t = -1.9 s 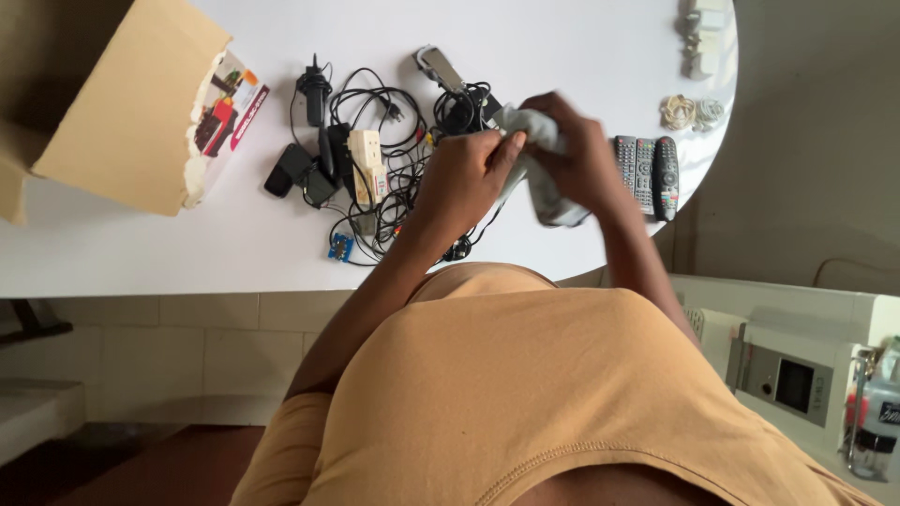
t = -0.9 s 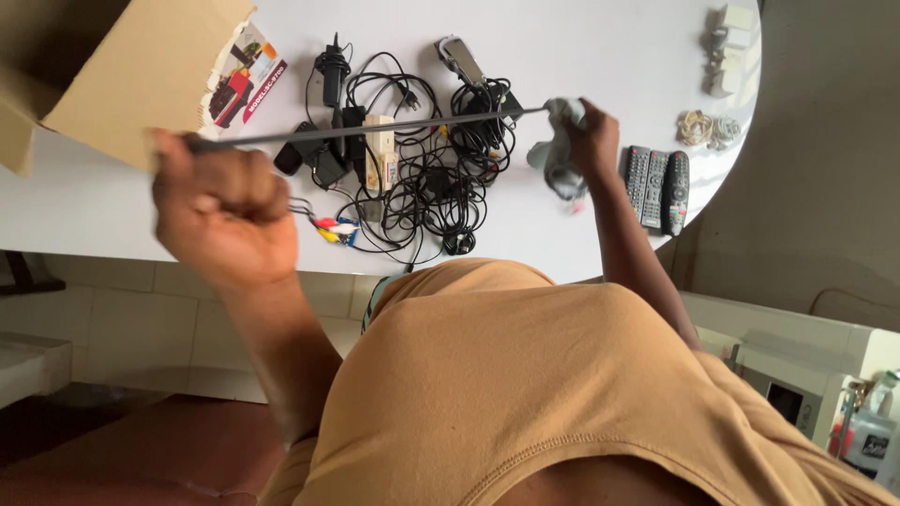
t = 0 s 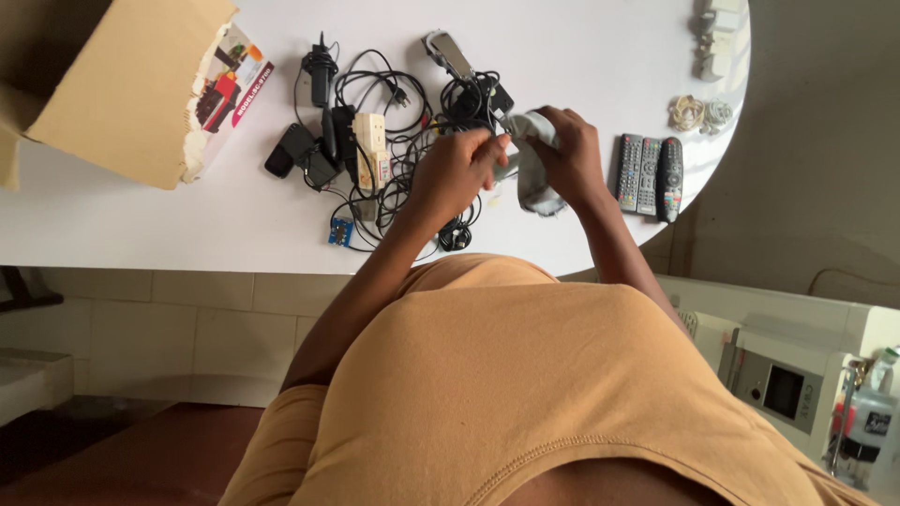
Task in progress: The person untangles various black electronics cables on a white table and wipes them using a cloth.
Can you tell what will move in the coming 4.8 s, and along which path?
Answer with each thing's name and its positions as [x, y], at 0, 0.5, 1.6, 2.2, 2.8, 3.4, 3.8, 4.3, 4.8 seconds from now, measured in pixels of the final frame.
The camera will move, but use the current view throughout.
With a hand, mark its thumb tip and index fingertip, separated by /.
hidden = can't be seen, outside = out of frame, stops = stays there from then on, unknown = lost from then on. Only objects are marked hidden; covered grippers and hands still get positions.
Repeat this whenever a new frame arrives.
grey cloth: [534, 166] [522, 158] [632, 113] [536, 168] [572, 152] [544, 174] [516, 195] [612, 120] [590, 140]
black RCA cable with coloured plugs: [503, 135] [500, 133] [334, 117] [451, 52] [460, 138] [458, 111] [497, 140] [546, 144] [501, 96]
left hand: [508, 142]/[497, 169] [505, 135]/[490, 162] [358, 126]/[370, 160] [478, 63]/[488, 76] [445, 128]/[446, 149] [451, 93]/[461, 103] [506, 165]/[496, 186] [478, 175]/[462, 204] [455, 128]/[471, 143]
right hand: [527, 137]/[531, 115] [514, 136]/[514, 110] [680, 97]/[646, 85] [598, 139]/[552, 129] [625, 122]/[583, 113] [589, 138]/[557, 128] [542, 127]/[508, 140] [678, 74]/[642, 69] [632, 95]/[603, 91]

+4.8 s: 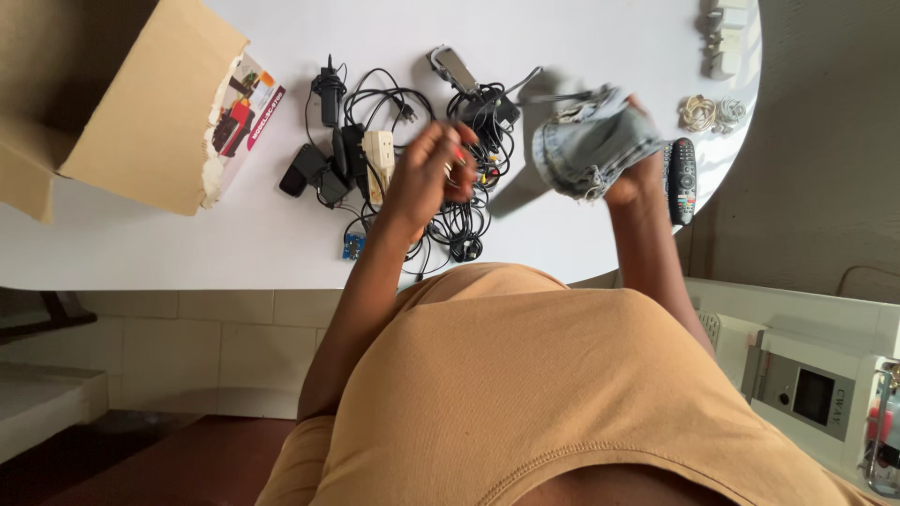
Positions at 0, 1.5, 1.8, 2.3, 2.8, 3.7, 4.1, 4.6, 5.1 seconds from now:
grey cloth: [591, 141] [598, 128] [606, 132] [596, 135] [555, 152] [668, 101] [673, 105] [592, 136] [505, 187]
black RCA cable with coloured plugs: [499, 101] [556, 188] [530, 159] [550, 153] [547, 152] [594, 139] [597, 132] [510, 131] [554, 155]
left hand: [455, 135]/[471, 149] [516, 249]/[504, 250] [425, 226]/[430, 222] [454, 201]/[455, 212] [512, 186]/[515, 177] [489, 202]/[494, 204] [467, 190]/[474, 173] [467, 159]/[469, 147] [496, 163]/[499, 152]
right hand: [631, 93]/[601, 91] [643, 91]/[623, 91] [653, 84]/[626, 90] [641, 91]/[602, 92] [591, 96]/[550, 99] [745, 60]/[702, 43] [755, 66]/[719, 50] [647, 92]/[609, 88] [529, 149]/[500, 162]

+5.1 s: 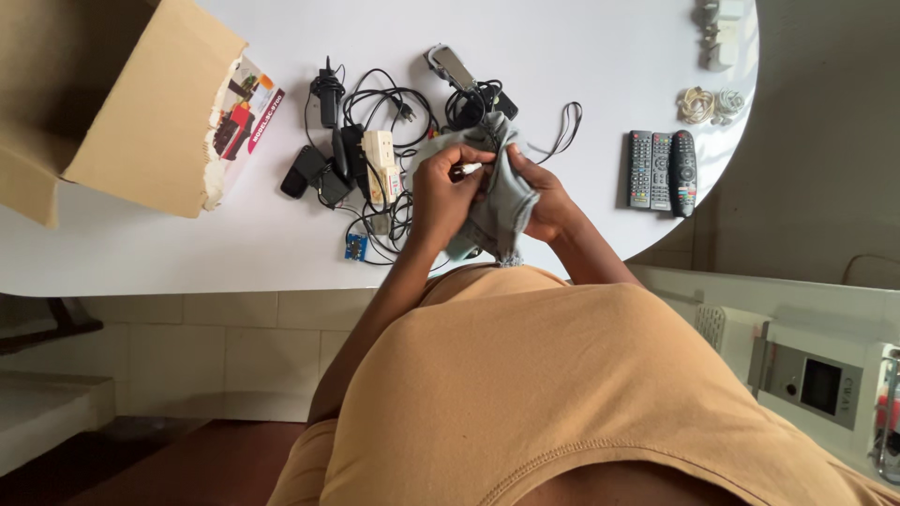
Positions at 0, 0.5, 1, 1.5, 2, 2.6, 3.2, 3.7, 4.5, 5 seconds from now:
grey cloth: [495, 188] [507, 184] [529, 144] [576, 112] [560, 123] [530, 158] [539, 137] [570, 109] [539, 157] [528, 154]
black RCA cable with coloured plugs: [541, 155] [551, 152] [523, 185] [492, 170] [476, 153] [521, 110] [511, 195] [472, 151] [518, 155] [501, 185]
left hand: [483, 164]/[486, 154] [491, 190]/[494, 182] [507, 219]/[502, 215] [381, 248]/[383, 234] [341, 201]/[336, 191] [499, 180]/[502, 170] [491, 236]/[471, 247] [317, 255]/[323, 259] [499, 186]/[499, 192] [491, 210]/[486, 225]
right hand: [517, 149]/[488, 163] [522, 142]/[504, 146] [567, 103]/[541, 109] [623, 79]/[607, 76] [609, 84]/[570, 88] [540, 132]/[538, 133] [563, 96]/[565, 93] [604, 78]/[594, 77] [555, 112]/[548, 113] [556, 108]/[544, 105]

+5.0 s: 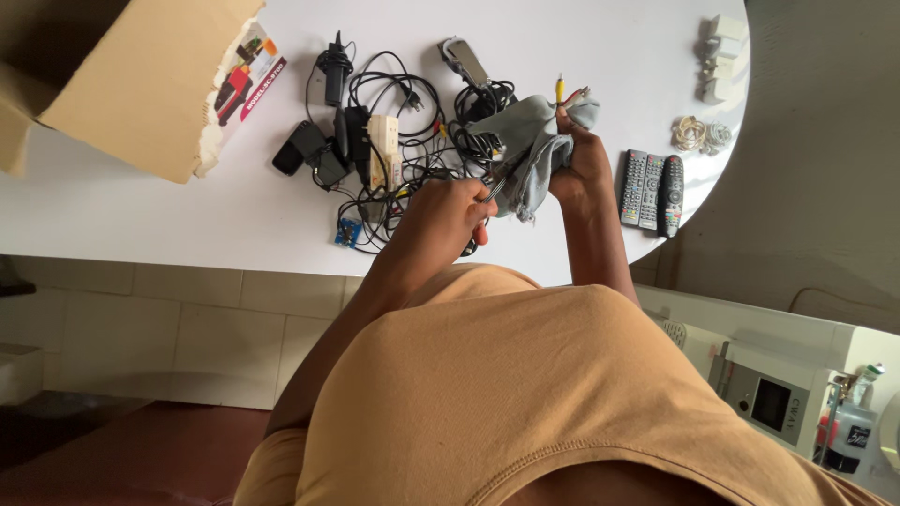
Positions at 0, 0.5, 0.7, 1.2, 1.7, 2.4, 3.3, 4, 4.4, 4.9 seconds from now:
grey cloth: [532, 152] [596, 115] [517, 112] [384, 171] stops
black RCA cable with coloured plugs: [503, 180] [412, 226] [406, 226] [574, 155] [580, 181] [595, 140] [478, 156] [535, 187] [596, 129] [499, 165]
left hand: [495, 203]/[488, 218] [403, 228]/[406, 235] [400, 229]/[402, 232] [426, 187]/[420, 199] [508, 205]/[505, 210] [457, 200]/[455, 221] [403, 91]/[414, 71] [523, 213]/[524, 142] [500, 201]/[500, 223] [410, 99]/[428, 100]
right hand: [564, 109]/[552, 105] [668, 89]/[638, 77] [555, 114]/[566, 63] [765, 167]/[770, 165] [628, 198]/[627, 187] [720, 98]/[722, 105] [504, 201]/[497, 216] [549, 180]/[547, 181] [727, 43]/[698, 80] [557, 206]/[545, 199]

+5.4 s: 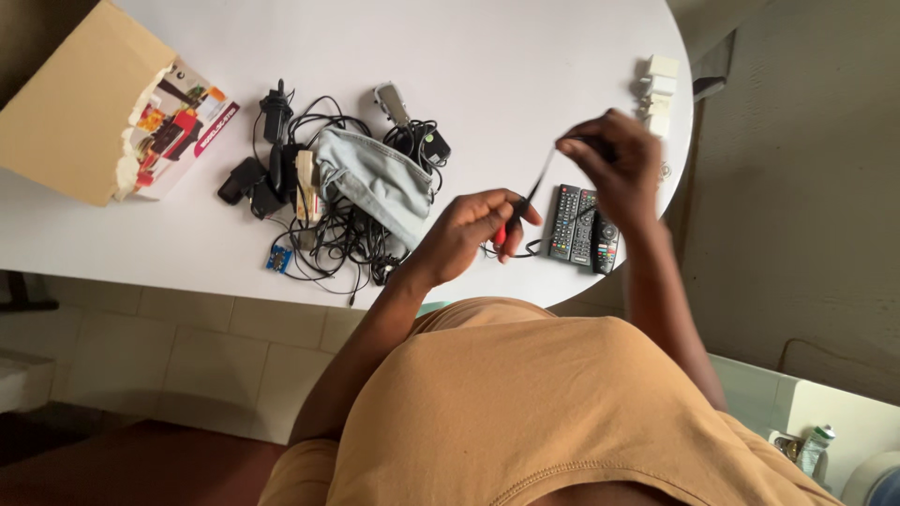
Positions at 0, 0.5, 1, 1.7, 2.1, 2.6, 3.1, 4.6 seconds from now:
black RCA cable with coloured plugs: [534, 190] [458, 183] [547, 167] [504, 189] [481, 175] [451, 155] [519, 164] [447, 164]
left hand: [508, 210]/[527, 229] [406, 117]/[413, 85] [508, 186]/[524, 176] [464, 179]/[463, 206] [427, 146]/[441, 171] [425, 125]/[439, 107] [466, 164]/[477, 150] [434, 134]/[432, 98]
right hand: [562, 146]/[567, 144] [480, 242]/[476, 250] [583, 148]/[580, 148] [571, 172]/[584, 221] [519, 208]/[533, 209] [477, 215]/[459, 236] [638, 157]/[600, 178] [549, 229]/[529, 242]

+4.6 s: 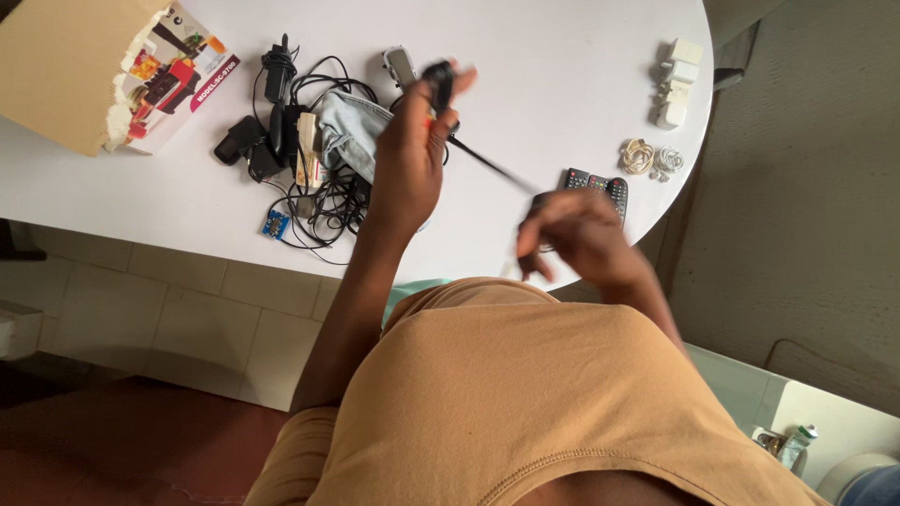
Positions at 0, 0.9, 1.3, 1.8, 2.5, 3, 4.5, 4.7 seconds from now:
black RCA cable with coloured plugs: [457, 138] [497, 166] [451, 118] [516, 163] [508, 168] [497, 177] [489, 165] [489, 161]
left hand: [446, 105]/[445, 66] [488, 150]/[490, 188] [459, 124]/[476, 96] [509, 181]/[512, 170] [484, 158]/[504, 187] [487, 162]/[490, 190] [483, 143]/[485, 152] [479, 134]/[488, 151]
right hand: [561, 212]/[538, 225] [516, 188]/[507, 138] [493, 200]/[477, 196] [575, 143]/[551, 162] [508, 195]/[512, 186] [504, 200]/[504, 169] [547, 146]/[535, 157] [514, 163]/[514, 149]

